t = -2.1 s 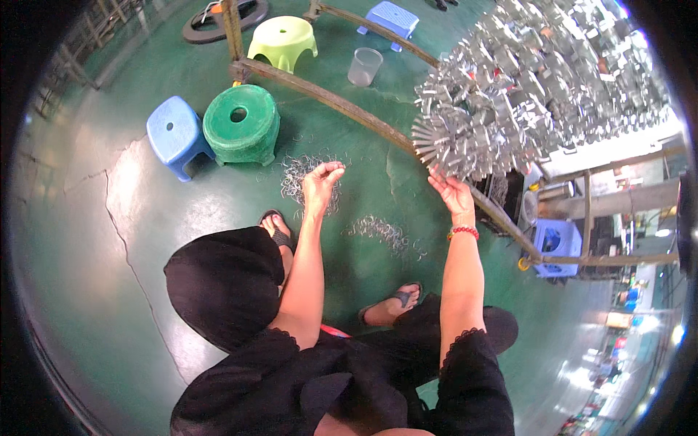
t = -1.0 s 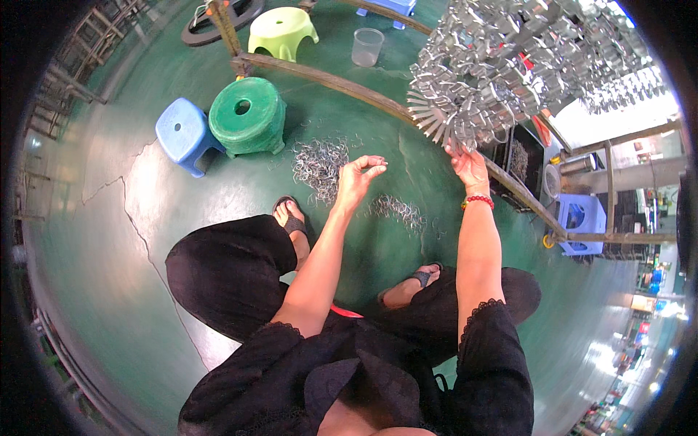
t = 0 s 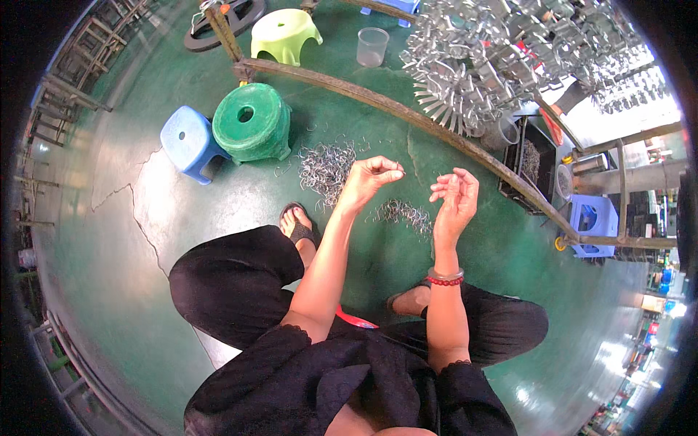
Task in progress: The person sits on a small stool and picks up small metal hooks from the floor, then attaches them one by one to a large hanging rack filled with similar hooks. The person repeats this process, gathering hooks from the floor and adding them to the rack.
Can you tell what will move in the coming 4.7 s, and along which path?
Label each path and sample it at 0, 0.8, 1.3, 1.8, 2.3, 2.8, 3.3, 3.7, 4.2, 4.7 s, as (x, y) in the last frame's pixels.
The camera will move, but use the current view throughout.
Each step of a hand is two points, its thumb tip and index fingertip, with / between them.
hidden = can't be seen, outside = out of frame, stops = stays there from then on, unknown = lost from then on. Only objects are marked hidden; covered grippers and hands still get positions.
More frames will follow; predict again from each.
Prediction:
small silver metal buckle: (400, 170) (255, 124) (250, 128) (246, 132) stops
linked silver metal buckles: hidden hidden hidden (482, 134) (479, 128) (467, 119) (488, 127) (483, 127) (483, 132) (490, 141)
left hand: (400, 174)/(398, 172) (259, 123)/(252, 121) (255, 132)/(237, 118) (297, 89)/(295, 76) (346, 117)/(356, 105) (317, 115)/(324, 99) (364, 136)/(366, 127) (385, 195)/(386, 192) (380, 198)/(381, 192) (413, 174)/(412, 177)
right hand: (454, 179)/(451, 169) (404, 197)/(396, 191) (470, 155)/(471, 143) (472, 137)/(486, 128) (475, 147)/(477, 126) (461, 124)/(458, 131) (484, 130)/(480, 134) (475, 131)/(475, 131) (476, 135)/(476, 139) (485, 146)/(482, 152)

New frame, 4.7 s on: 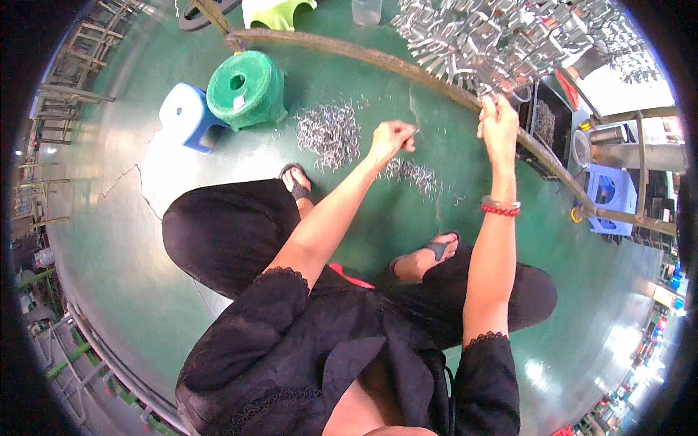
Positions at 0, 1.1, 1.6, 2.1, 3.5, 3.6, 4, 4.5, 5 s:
linked silver metal buckles: (491, 95) (490, 93) (491, 95) (493, 93) (484, 103) (483, 110) (475, 108) (477, 101) (464, 77)
small wire hook: hidden hidden hidden hidden (438, 175) (452, 150) (464, 113) (469, 107) (458, 75)
left hand: (413, 131)/(413, 134) (373, 172)/(372, 169) (380, 178)/(381, 174) (387, 178)/(387, 172) (436, 186)/(438, 181) (443, 154)/(446, 151) (459, 113)/(464, 115) (467, 113)/(469, 118) (448, 69)/(456, 74)
right hand: (485, 99)/(484, 106) (485, 97)/(481, 102) (486, 97)/(482, 102) (491, 96)/(490, 108) (484, 108)/(477, 112) (482, 114)/(474, 116) (475, 117)/(467, 121) (473, 110)/(473, 109) (470, 80)/(472, 80)

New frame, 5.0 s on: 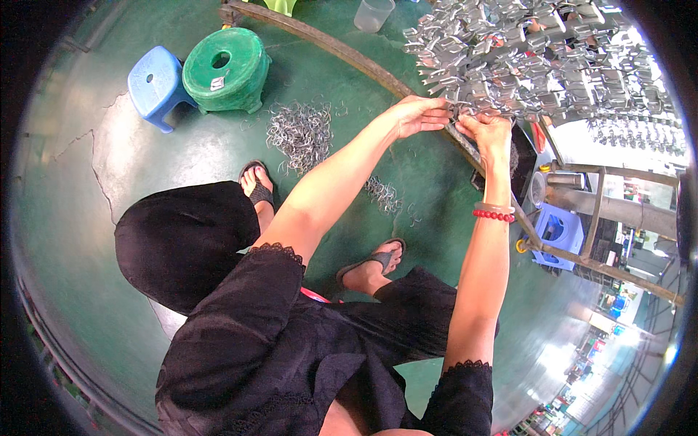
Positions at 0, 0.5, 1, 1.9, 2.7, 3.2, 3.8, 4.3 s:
linked silver metal buckles: (456, 112) (455, 109) (470, 130) (471, 143) (475, 141) (473, 140) (470, 139) (462, 147)
small wire hook: hidden hidden hidden hidden hidden hidden (376, 166) (444, 143)
left hand: (443, 101)/(447, 106) (445, 104)/(448, 109) (452, 136)/(452, 141) (335, 214)/(331, 211) (338, 182)/(337, 178) (340, 186)/(344, 182) (368, 168)/(369, 167) (434, 148)/(435, 149)
right hand: (463, 117)/(464, 117) (466, 116)/(468, 117) (465, 134)/(466, 137) (459, 142)/(466, 137) (469, 138)/(471, 146) (468, 138)/(471, 143) (464, 147)/(460, 147) (457, 156)/(451, 154)

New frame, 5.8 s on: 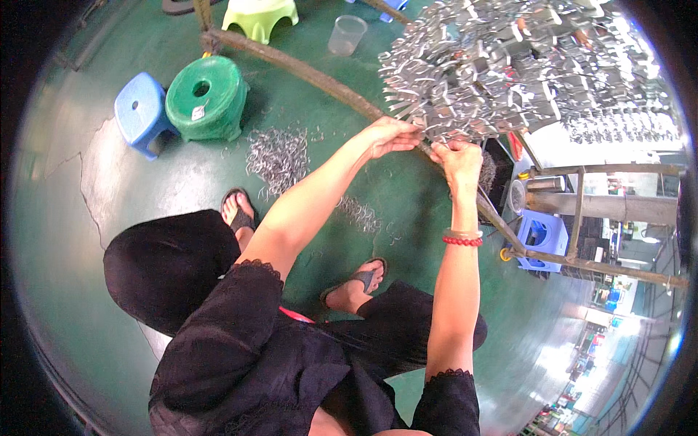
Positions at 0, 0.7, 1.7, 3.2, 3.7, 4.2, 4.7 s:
linked silver metal buckles: (428, 138) (430, 151) (431, 178) (437, 175) (429, 172) (434, 168) (433, 167)
small wire hook: (422, 131) (419, 152) (420, 181) (404, 163) (414, 174) (423, 166) (421, 171)
left hand: (417, 127)/(420, 130) (412, 151)/(415, 162) (414, 186)/(414, 187) (400, 177)/(403, 173) (408, 177)/(413, 179) (416, 170)/(419, 168) (416, 172)/(419, 173)
right hand: (434, 145)/(436, 148) (422, 158)/(424, 159) (426, 193)/(427, 187) (432, 185)/(431, 178) (431, 179)/(430, 176) stops

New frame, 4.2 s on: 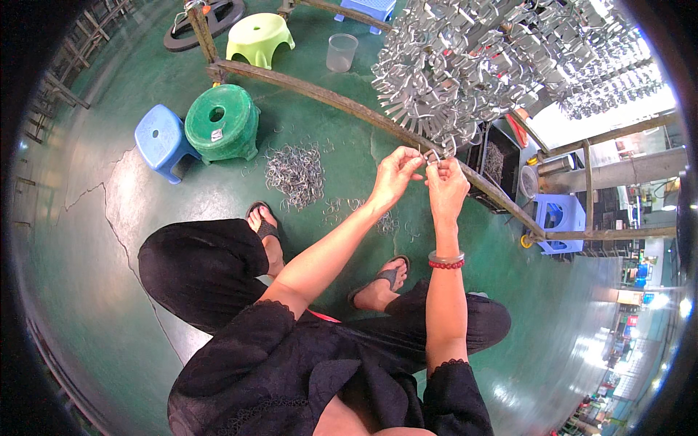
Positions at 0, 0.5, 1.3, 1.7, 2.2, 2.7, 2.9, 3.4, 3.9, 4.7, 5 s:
linked silver metal buckles: (434, 156) (432, 155) (431, 154) (432, 160) (432, 164) (419, 179) (422, 181) (432, 169) (435, 163) (432, 166) (428, 163)
small wire hook: (423, 156) (423, 161) (420, 161) (420, 166) (422, 169) (411, 182) (415, 181) (420, 178) (420, 169) stops
left hand: (418, 160)/(420, 158) (418, 162)/(421, 164) (419, 166)/(419, 170) (418, 168)/(419, 171) (421, 173)/(425, 176) (407, 187)/(415, 190) (410, 186)/(418, 189) (412, 177)/(424, 177) (415, 174)/(416, 178) (417, 174)/(422, 172) (415, 168)/(420, 165)
right hand: (431, 163)/(435, 166) (435, 162)/(434, 163) (432, 165)/(434, 162) (435, 166)/(431, 163) (436, 169)/(433, 164) (422, 196)/(419, 192) (422, 192)/(419, 189) (426, 181)/(427, 180) (420, 175)/(425, 171) (423, 178)/(431, 170) (430, 181)/(431, 168)

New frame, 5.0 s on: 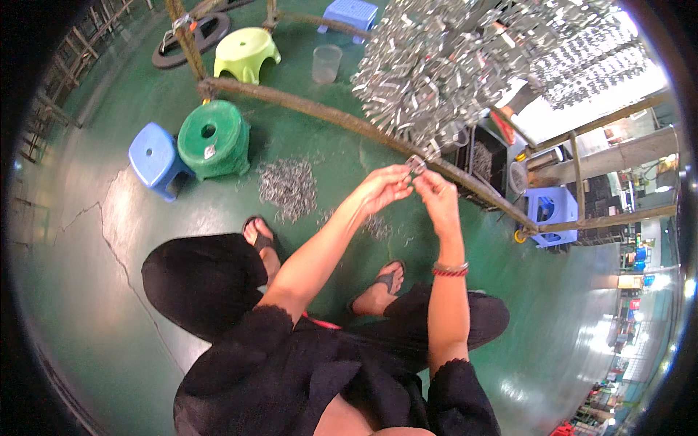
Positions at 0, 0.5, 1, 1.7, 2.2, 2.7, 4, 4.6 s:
linked silver metal buckles: (416, 167) (423, 161) (416, 151) (411, 135) (403, 142) (414, 141) hidden hidden
small wire hook: (410, 174) (415, 166) (411, 159) (404, 133) (406, 136) (408, 140) hidden hidden
large rack of silver metal buckles: (447, 68) (447, 68) (447, 68) (447, 68) (447, 68) (447, 68) (431, 90) (448, 63)
left hand: (403, 173)/(408, 169) (412, 168)/(420, 166) (395, 152)/(399, 149) (398, 130)/(401, 134) (385, 136)/(392, 140) (397, 138)/(403, 141) (392, 134)/(394, 127) (392, 136)/(393, 123)
right hand: (418, 184)/(419, 172) (422, 165)/(429, 167) (420, 155)/(425, 157) (417, 135)/(423, 135) (403, 139)/(416, 128) (417, 145)/(424, 141) (424, 170)/(424, 159) (412, 160)/(412, 146)

